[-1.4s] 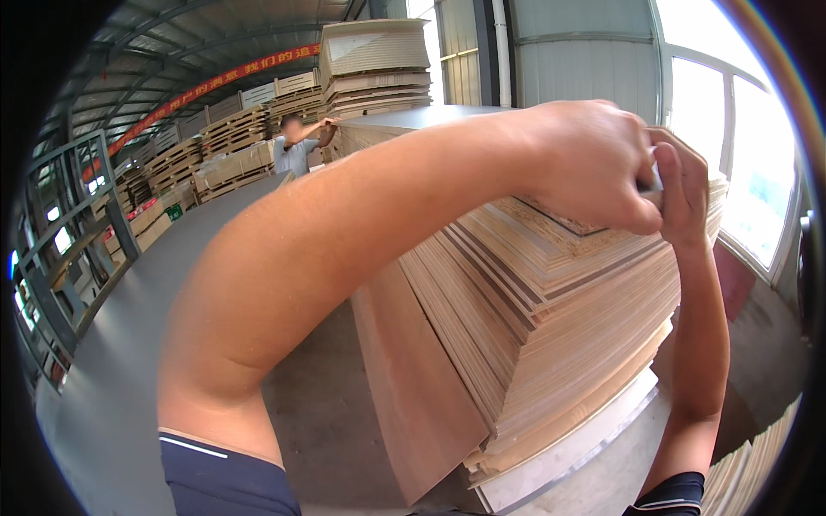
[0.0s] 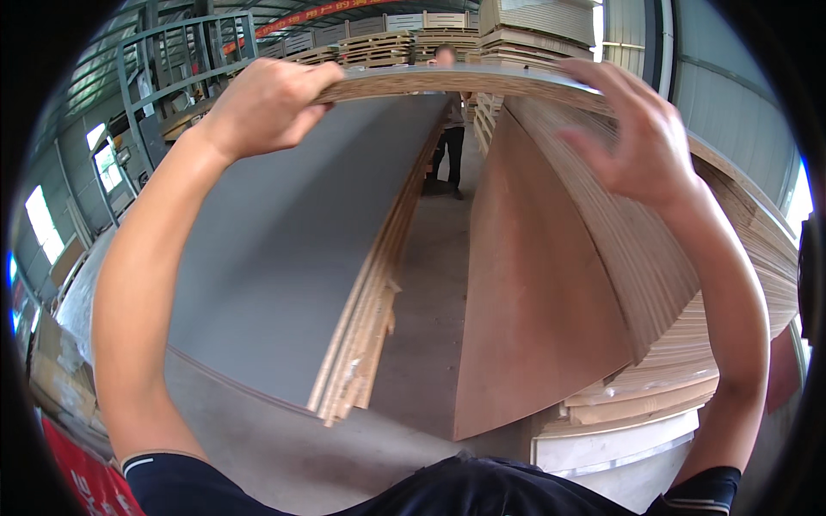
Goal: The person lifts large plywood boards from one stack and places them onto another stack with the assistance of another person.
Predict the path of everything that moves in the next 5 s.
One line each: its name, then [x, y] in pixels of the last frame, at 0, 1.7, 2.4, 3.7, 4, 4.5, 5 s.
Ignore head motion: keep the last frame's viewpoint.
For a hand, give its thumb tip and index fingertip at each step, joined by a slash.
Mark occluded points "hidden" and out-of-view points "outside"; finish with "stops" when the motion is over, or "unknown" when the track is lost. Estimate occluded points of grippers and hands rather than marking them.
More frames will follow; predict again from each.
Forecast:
grey laminated chipboard panel: [452, 77] [293, 184] [304, 199] [322, 220] [323, 223] [314, 216] [322, 223]
left hand: [308, 105]/[333, 78] [103, 232]/[104, 217] [148, 289]/[149, 276] [122, 289]/[124, 281] [121, 285]/[122, 282] [112, 300]/[116, 287] [67, 405]/[46, 377]
right hand: [568, 121]/[570, 67] [196, 253]/[193, 231] [552, 262]/[594, 276] [388, 324]/[433, 368] [382, 324]/[430, 356] [396, 322]/[435, 353] [365, 332]/[412, 347]

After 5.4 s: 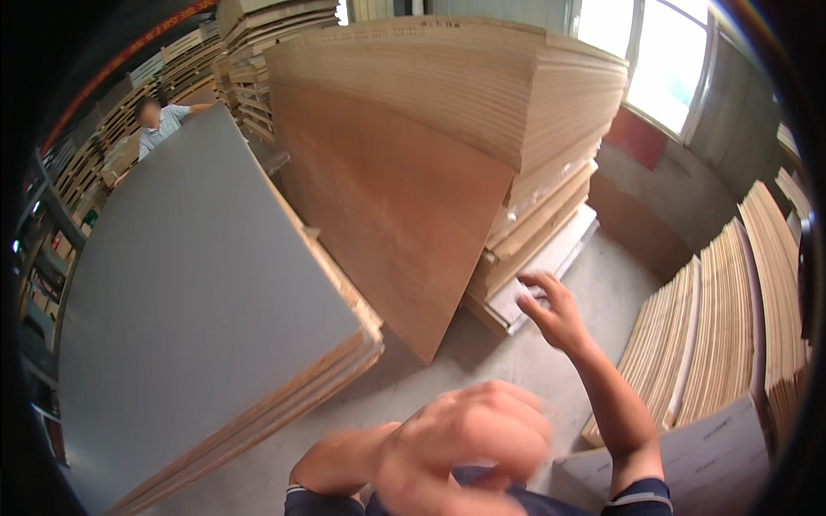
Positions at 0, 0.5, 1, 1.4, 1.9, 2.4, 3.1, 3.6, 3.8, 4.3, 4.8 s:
grey laminated chipboard panel: [431, 19] [431, 19] [431, 19] [431, 19] [431, 19] [438, 18] [440, 26] [291, 56] [292, 51] [383, 30] [341, 36]
left hand: [526, 482]/[522, 489] [421, 414]/[417, 414] [423, 392]/[418, 397] [442, 318]/[436, 323] [453, 167]/[450, 162] [551, 47]/[538, 22] [505, 13]/[502, 8] [291, 55]/[297, 33] [311, 56]/[317, 24] [382, 28]/[382, 31] [362, 29]/[353, 29]
right hand: [519, 299]/[520, 279] [564, 238]/[563, 230] [580, 95]/[577, 88] [554, 26]/[548, 22] [572, 27]/[562, 24] [580, 22]/[569, 15] outside [462, 30]/[444, 6] [451, 32]/[434, 14] [491, 26]/[480, 23] [481, 23]/[469, 13]

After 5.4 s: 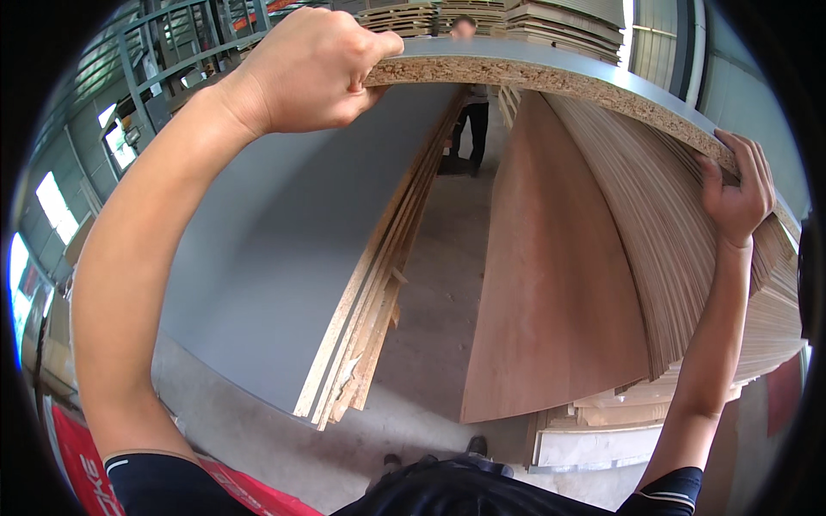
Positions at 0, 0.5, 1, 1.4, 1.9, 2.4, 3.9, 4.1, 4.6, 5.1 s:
grey laminated chipboard panel: [497, 58] [467, 53] [447, 79] [387, 119] [291, 142] [219, 149] [276, 205] [270, 209] [259, 203] [271, 206]
left hand: [365, 85]/[387, 55] [301, 97]/[322, 70] [253, 162]/[248, 152] [192, 241]/[197, 213] [146, 266]/[148, 244] [103, 235]/[103, 225] [146, 278]/[150, 263] [145, 277]/[151, 266] [150, 288]/[155, 272] [150, 285]/[153, 267]
right hand: [697, 143]/[718, 130] [656, 123]/[680, 107] [580, 144]/[625, 110] [619, 196]/[658, 162] [357, 198]/[411, 139] [172, 228]/[161, 207] [385, 301]/[444, 348] [357, 298]/[407, 339] [404, 296]/[449, 328] [424, 293]/[473, 325]

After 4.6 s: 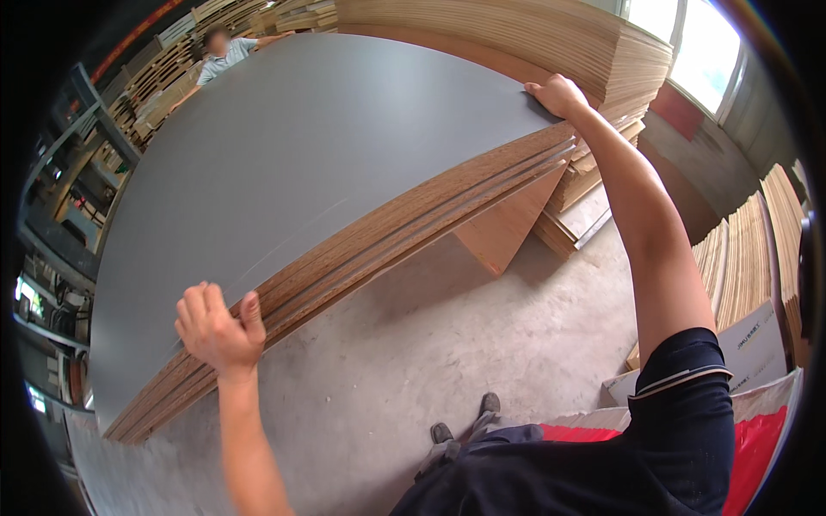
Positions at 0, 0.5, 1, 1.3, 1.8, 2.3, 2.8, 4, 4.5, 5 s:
grey laminated chipboard panel: [290, 142] [311, 134] [333, 130] [330, 118] [338, 97] stops
left hand: [252, 289]/[218, 291] [241, 291]/[212, 284] [229, 290]/[206, 285] [226, 289]/[208, 285] [537, 264]/[527, 233] [714, 424]/[733, 339] [600, 316]/[587, 302] [765, 175]/[768, 162] [783, 181]/[788, 174] [764, 159]/[769, 154]
right hand: [526, 87]/[546, 97] [528, 85]/[549, 94] [527, 85]/[544, 94] [543, 92]/[549, 96] [617, 177]/[621, 175] [646, 158]/[642, 159] [641, 187]/[636, 189] [579, 271]/[577, 273] [604, 309]/[602, 311] [614, 288]/[611, 289]

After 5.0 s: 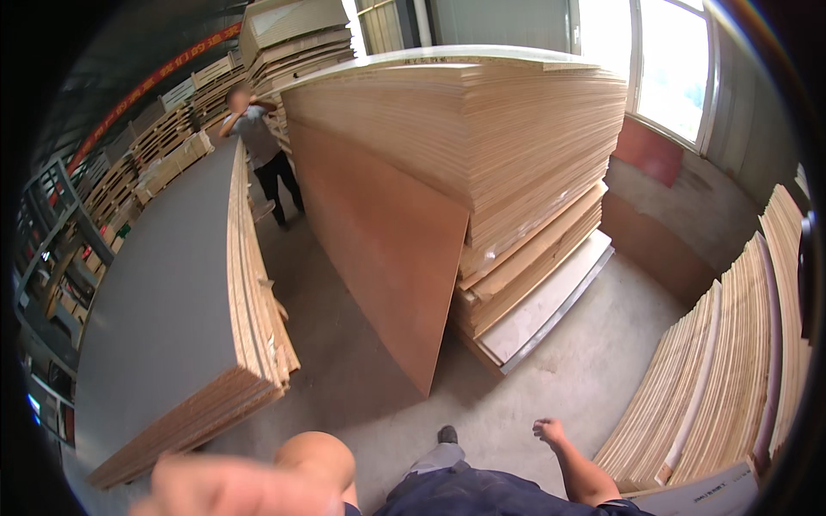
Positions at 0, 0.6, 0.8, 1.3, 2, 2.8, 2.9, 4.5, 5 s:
white panel with printed logos: [432, 54] [453, 43] [445, 49] [441, 47] [241, 133] [194, 207] [199, 200] [175, 262] [195, 235]
right hand: [534, 424]/[532, 424] [617, 134]/[611, 127] [613, 85]/[605, 75] [567, 52]/[558, 63] [466, 71]/[441, 51] [370, 131]/[337, 127] [424, 97]/[393, 85] [375, 165]/[362, 164] [354, 195]/[352, 228]

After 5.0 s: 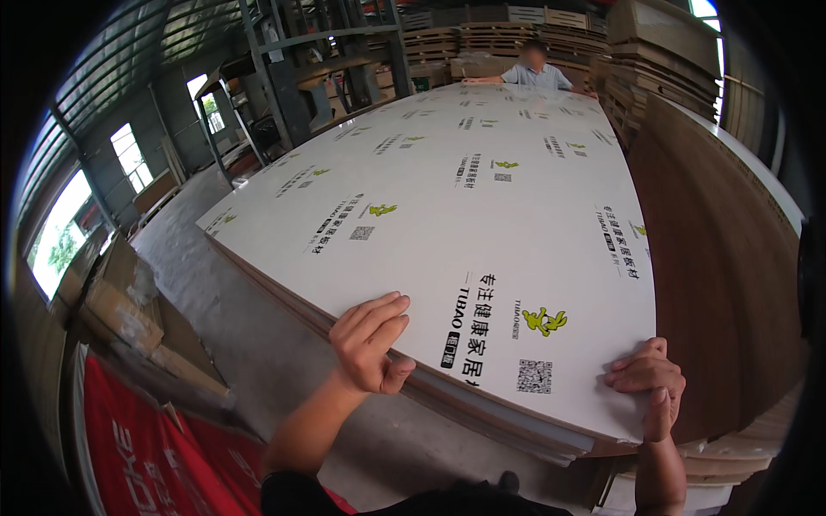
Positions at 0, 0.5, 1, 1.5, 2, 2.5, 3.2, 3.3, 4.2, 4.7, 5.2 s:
white panel with printed logos: [471, 193] [517, 203] [554, 204] [572, 189] [572, 189] [572, 189] [572, 189] [572, 189] [572, 189] [572, 189] hidden
thin plywood sheet with brown and grey faces: [703, 310] [703, 310] [703, 310] [673, 336] [656, 321] [711, 261] [722, 218] [715, 197] [290, 205] [336, 210] [319, 200]
left hand: [418, 360]/[403, 320] [437, 370]/[415, 331] [409, 344]/[405, 320] [464, 483]/[463, 469] [605, 453]/[598, 428] [663, 421]/[665, 397] unknown
right hand: [661, 390]/[621, 391] [613, 409]/[594, 393] [609, 414]/[602, 385] [664, 438]/[674, 444] [629, 424]/[630, 430] [710, 389]/[717, 372] [704, 413]/[712, 400] [717, 400]/[725, 388] [294, 378]/[306, 325] [606, 387]/[610, 377] [545, 343]/[560, 347]

